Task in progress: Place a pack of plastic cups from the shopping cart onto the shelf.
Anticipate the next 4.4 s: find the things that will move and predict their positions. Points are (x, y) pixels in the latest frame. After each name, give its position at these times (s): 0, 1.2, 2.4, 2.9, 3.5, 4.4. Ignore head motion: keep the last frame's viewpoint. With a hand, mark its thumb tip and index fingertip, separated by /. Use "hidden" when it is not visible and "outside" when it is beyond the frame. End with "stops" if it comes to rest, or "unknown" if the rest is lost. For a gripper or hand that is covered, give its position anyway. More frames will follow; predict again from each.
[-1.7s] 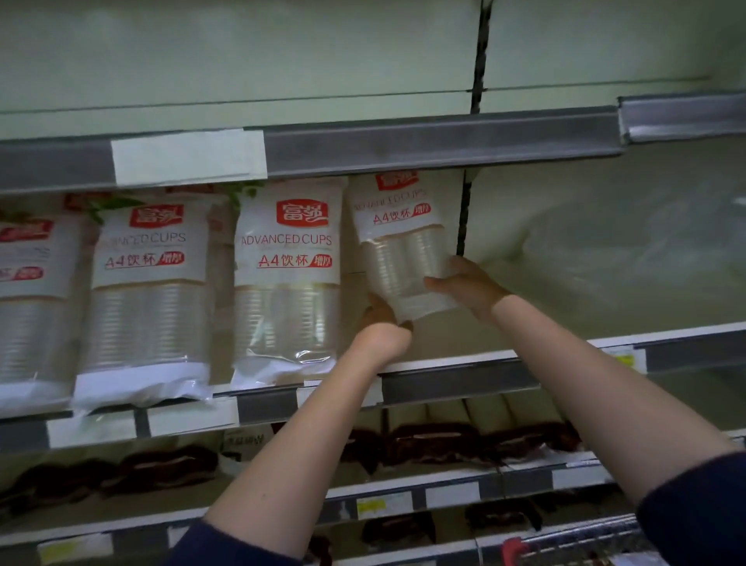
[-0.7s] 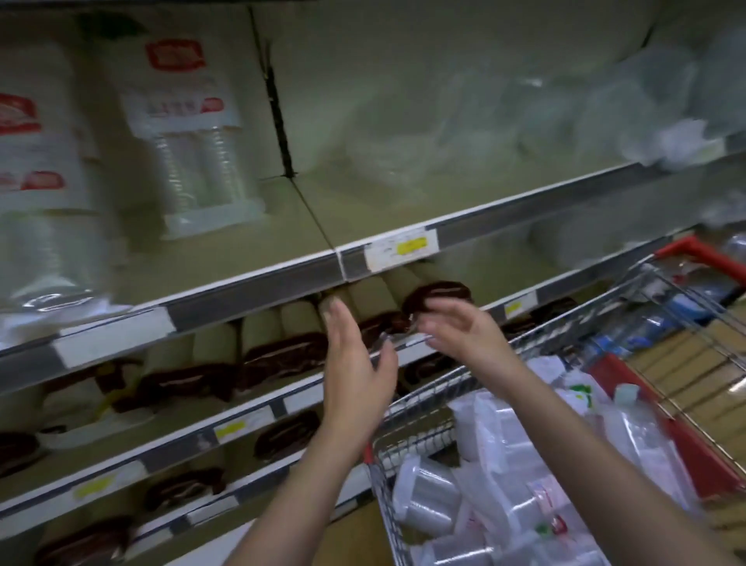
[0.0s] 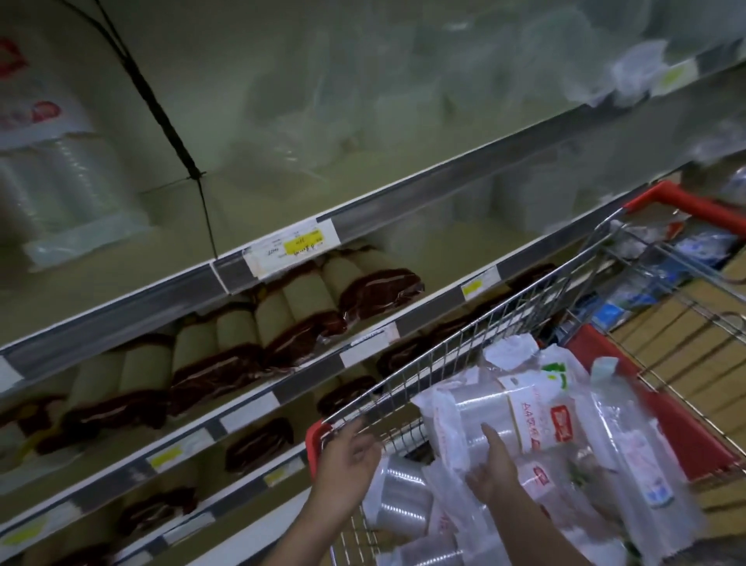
pack of clear plastic cups: (507, 420) (59, 235) (33, 193) stops
pack of clear plastic cups: (530, 490) (530, 490) (530, 490) (530, 490) (471, 454) (207, 500)
left hand: (380, 443)/(367, 416) (43, 293)/(42, 260) (268, 393)/(253, 358) (421, 481)/(410, 442) (460, 528)/(437, 460) outside
right hand: (476, 422)/(482, 447) (117, 277)/(128, 274) (414, 376)/(416, 371) (497, 491)/(503, 487) (457, 449)/(471, 465) outside/(225, 558)

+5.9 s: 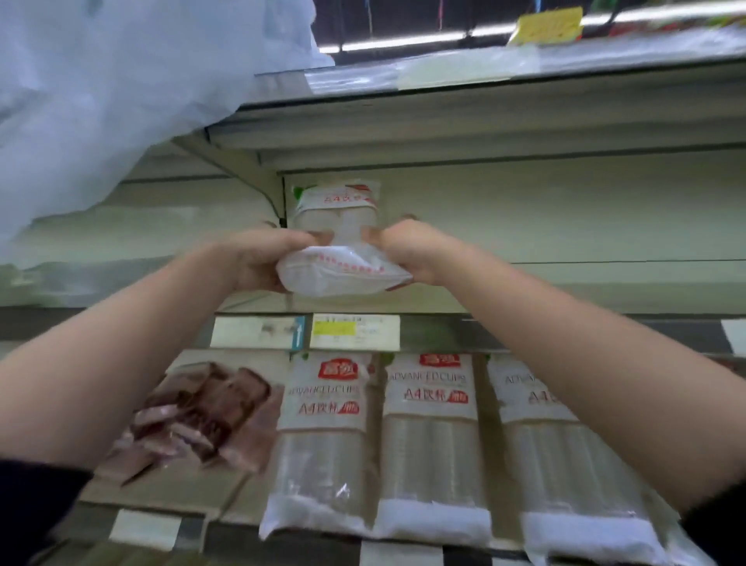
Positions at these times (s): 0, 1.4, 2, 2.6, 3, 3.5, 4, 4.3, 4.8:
pack of clear plastic cups: (338, 239) (387, 243) stops
pack of clear plastic cups: hidden hidden hidden hidden hidden hidden hidden outside (421, 247)
left hand: (335, 245)/(334, 260) outside unknown
right hand: (355, 229)/(360, 252) outside unknown

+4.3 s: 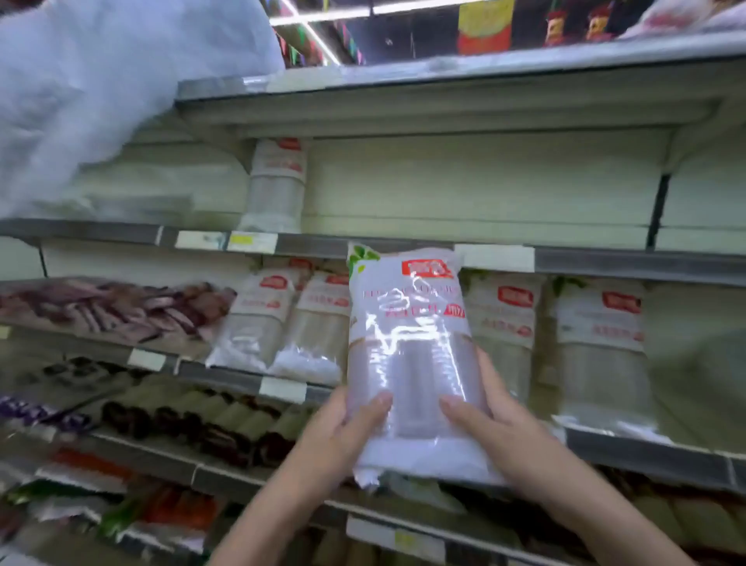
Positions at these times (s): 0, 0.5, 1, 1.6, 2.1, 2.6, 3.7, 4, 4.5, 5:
pack of clear plastic cups: (414, 362) (281, 190) (244, 184) stops
pack of clear plastic cups: outside outside outside outside outside outside outside outside outside (379, 353)
left hand: (402, 394)/(397, 389) (268, 176)/(271, 199) (224, 200)/(221, 209) (345, 314)/(338, 294) outside outside outside outside outside (360, 402)/(361, 352)
right hand: (434, 393)/(445, 333) (284, 178)/(309, 192) (229, 201)/(244, 213) (349, 324)/(371, 292) outside outside outside outside outside/(635, 548) (405, 422)/(415, 303)

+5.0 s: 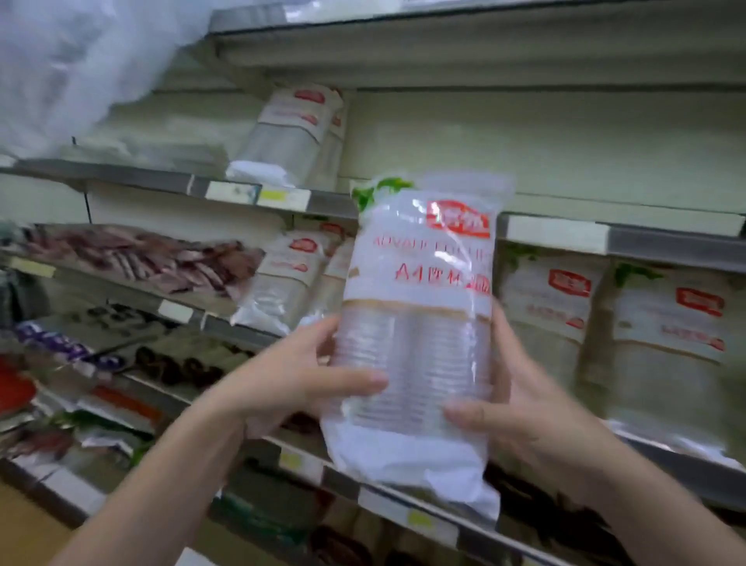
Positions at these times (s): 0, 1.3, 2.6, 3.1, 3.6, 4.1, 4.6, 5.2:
pack of clear plastic cups: (417, 333) (364, 141) hidden hidden hidden hidden (386, 140) (386, 140)
pack of clear plastic cups: outside outside outside outside outside outside outside (458, 155)
left hand: (389, 386)/(393, 328) (352, 172)/(342, 160) outside outside outside outside outside (452, 132)/(423, 174)
right hand: (441, 416)/(465, 278) (361, 179)/(392, 154) outside outside outside outside outside (488, 154)/(470, 178)

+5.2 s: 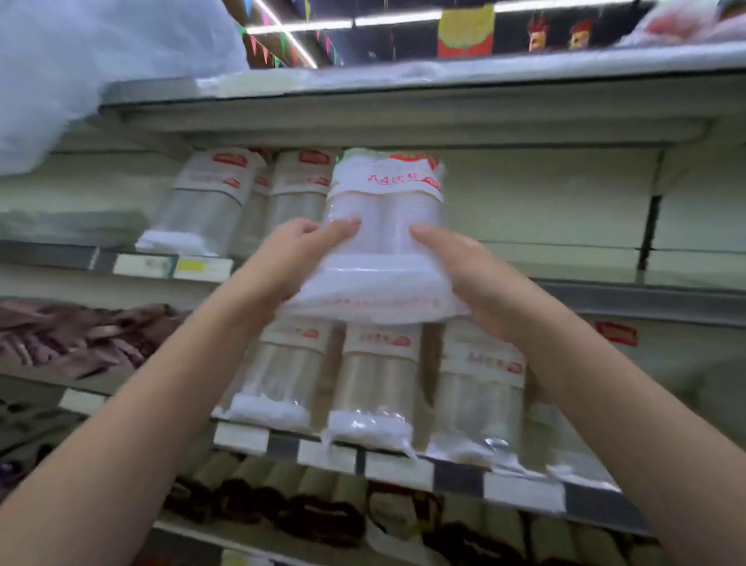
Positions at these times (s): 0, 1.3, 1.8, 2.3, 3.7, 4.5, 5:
pack of clear plastic cups: (379, 236) (281, 204) stops
pack of clear plastic cups: outside outside outside outside outside (492, 261) (378, 215)
left hand: (369, 215)/(348, 250) (450, 431)/(445, 390) outside outside outside (494, 271)/(490, 306) (363, 225)/(367, 229)
right hand: (408, 233)/(394, 256) (485, 475)/(488, 427) outside outside outside (541, 246)/(514, 286) (382, 212)/(386, 223)

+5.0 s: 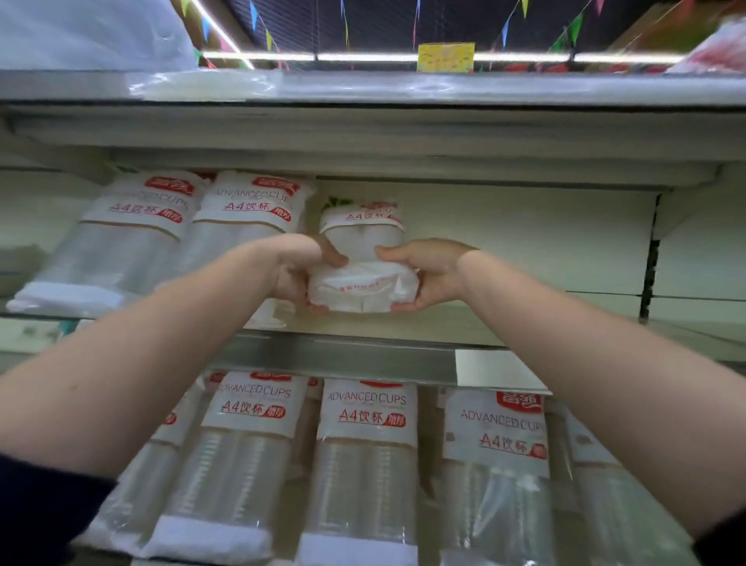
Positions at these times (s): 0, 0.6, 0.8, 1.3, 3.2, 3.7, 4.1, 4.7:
pack of clear plastic cups: hidden hidden hidden hidden outside outside outside (363, 244)
left hand: (345, 271)/(349, 276) (343, 276)/(320, 240) (382, 279)/(359, 258) outside/(682, 537) outside outside outside (349, 256)/(309, 220)
right hand: (369, 254)/(373, 267) (364, 280)/(385, 261) (403, 283)/(412, 260) outside outside outside outside (370, 263)/(373, 266)

